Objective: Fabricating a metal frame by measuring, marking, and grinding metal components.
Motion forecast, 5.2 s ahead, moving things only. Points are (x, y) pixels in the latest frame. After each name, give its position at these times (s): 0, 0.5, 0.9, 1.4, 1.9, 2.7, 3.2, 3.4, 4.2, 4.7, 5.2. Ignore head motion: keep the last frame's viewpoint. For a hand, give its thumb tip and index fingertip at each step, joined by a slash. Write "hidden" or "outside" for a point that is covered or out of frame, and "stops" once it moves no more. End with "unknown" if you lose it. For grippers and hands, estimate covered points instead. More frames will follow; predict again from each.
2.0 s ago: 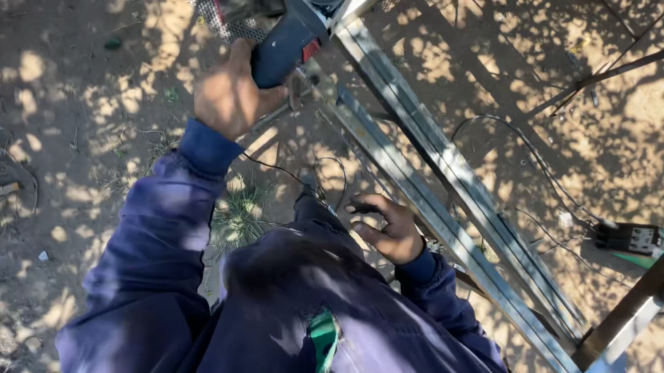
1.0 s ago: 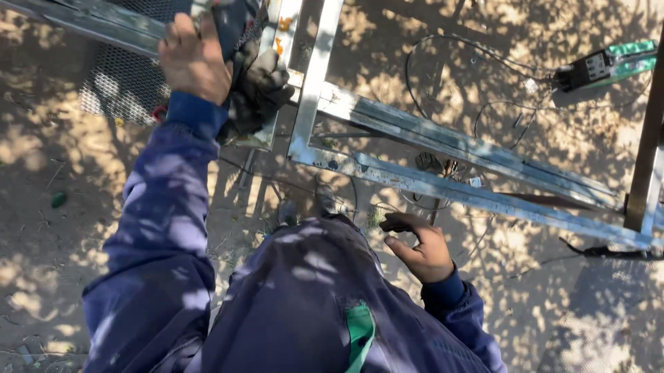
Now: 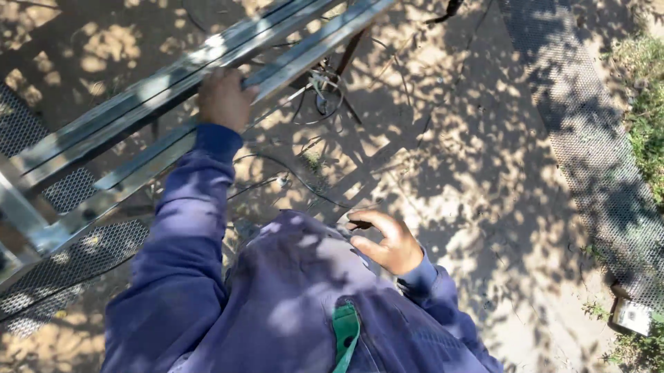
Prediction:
long flat steel bar: (244, 88) (442, 108) (508, 29) outside outside outside outside outside outside outside outside
left hand: (257, 90)/(240, 82) (428, 117)/(411, 105) (551, 32)/(544, 6) outside outside outside outside outside outside outside outside
right hand: (350, 239)/(350, 216) (525, 154)/(552, 130) (576, 122)/(595, 104) outside outside outside outside outside outside outside outside

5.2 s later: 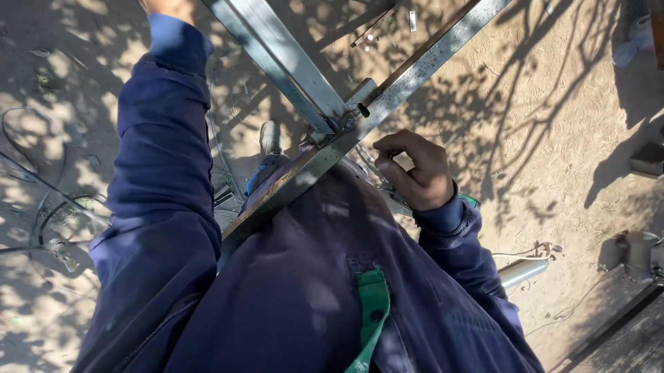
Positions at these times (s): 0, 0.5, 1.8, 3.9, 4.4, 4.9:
long flat steel bar: (254, 52) (257, 42) outside hidden hidden (272, 43)
left hand: (246, 4)/(235, 16) (197, 29)/(182, 36) outside unknown
right hand: (380, 161)/(377, 148) (380, 162)/(376, 150) (369, 171)/(365, 154) (343, 185)/(339, 162) (349, 193)/(343, 172) (339, 149)/(360, 96)

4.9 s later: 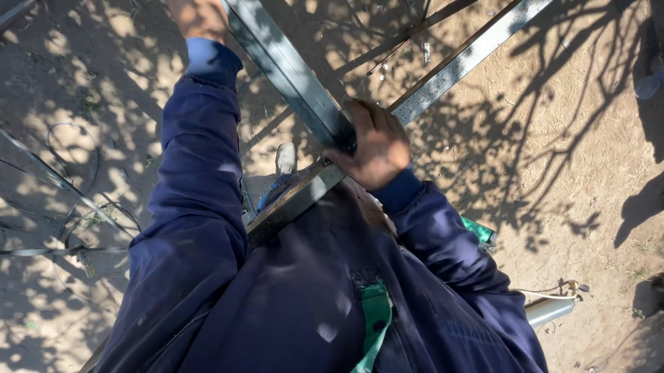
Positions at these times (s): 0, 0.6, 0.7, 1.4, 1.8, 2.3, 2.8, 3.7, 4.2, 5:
long flat steel bar: (265, 57) outside outside outside (263, 21) outside outside outside outside outside
right hand: (324, 153)/(346, 107) (326, 155)/(330, 120) (337, 162)/(336, 125) (363, 177)/(369, 149) (379, 171)/(384, 141) outside outside outside (404, 121)/(415, 124) (369, 105)/(380, 116)

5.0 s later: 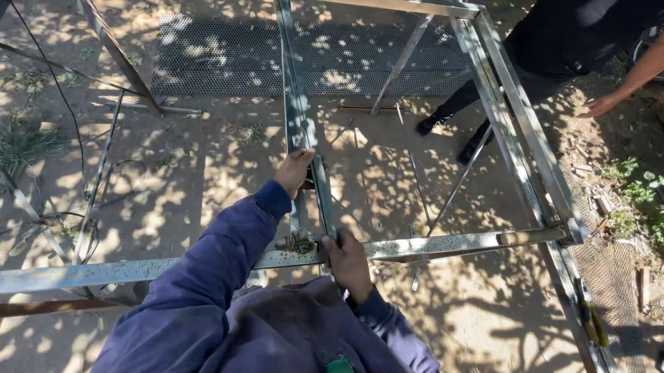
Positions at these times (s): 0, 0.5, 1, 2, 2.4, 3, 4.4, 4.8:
mitre-cut steel strips: (306, 119) (295, 104) (281, 92) (271, 152) (271, 152) (271, 152) (289, 138) (288, 139)
black and yellow tape measure: hidden hidden outside outside (205, 332) outside (335, 362) (327, 330)
left hand: (313, 152)/(309, 154) (306, 151)/(302, 170) (288, 179)/(283, 195) outside (178, 347)/(200, 300) (330, 367)/(322, 357) (303, 208)/(304, 211) (326, 225)/(323, 226)
right hand: (326, 236)/(330, 250) (301, 183)/(309, 198) (309, 186)/(324, 176) (101, 349)/(109, 323) (203, 346)/(228, 298) outside/(333, 334) (342, 349)/(336, 361) (337, 319)/(331, 329)

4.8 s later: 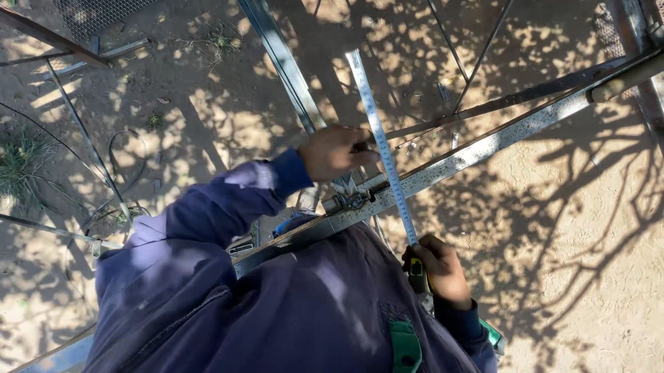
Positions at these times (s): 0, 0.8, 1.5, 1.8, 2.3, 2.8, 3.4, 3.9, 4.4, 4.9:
black and yellow tape measure: (417, 274) (411, 271) (413, 283) (409, 268) (408, 268) (408, 264) (407, 261) (398, 261) stops
left hand: (374, 161)/(369, 159) (353, 125)/(342, 135) (344, 107)/(334, 119) (335, 99)/(329, 107) (334, 99)/(337, 104) (333, 98)/(325, 107) (312, 89)/(307, 100) (341, 130)/(331, 139) (334, 142)/(330, 137) (338, 143)/(324, 135)
right hand: (415, 245)/(413, 256) (411, 247)/(403, 253) (417, 261)/(411, 264) (411, 243)/(403, 250) (408, 241)/(403, 248) (406, 238)/(401, 245) (402, 238)/(397, 245) (390, 241)/(388, 246) stops

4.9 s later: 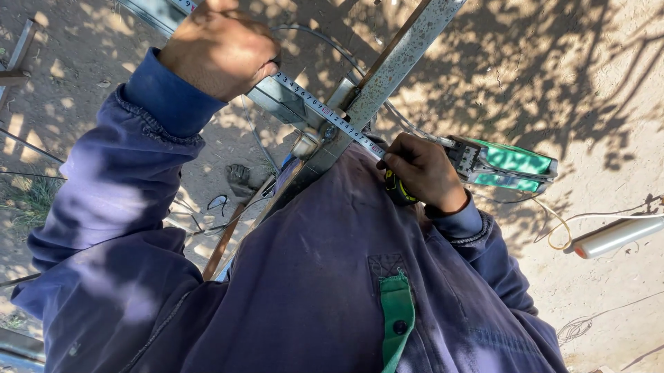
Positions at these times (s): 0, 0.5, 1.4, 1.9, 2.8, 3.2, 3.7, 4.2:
mitre-cut steel strips: (156, 15) (156, 15) (156, 15) (156, 15) (156, 15) (156, 15) (156, 15) (188, 27)
black and yellow tape measure: (398, 185) (400, 185) (398, 187) (397, 191) (463, 145) (410, 169) (415, 35) hidden
left hand: (274, 65)/(251, 64) (266, 54)/(252, 53) (274, 66)/(253, 65) (266, 45)/(256, 32) (441, 175)/(431, 161) (236, 137)/(241, 140) (229, 120)/(241, 128) (192, 44)/(198, 39)
right hand: (387, 156)/(386, 162) (388, 157)/(384, 162) (386, 159)/(385, 165) (387, 156)/(384, 160) (445, 117)/(427, 111) (406, 196)/(387, 150) (393, 58)/(393, 12) (241, 84)/(262, 40)

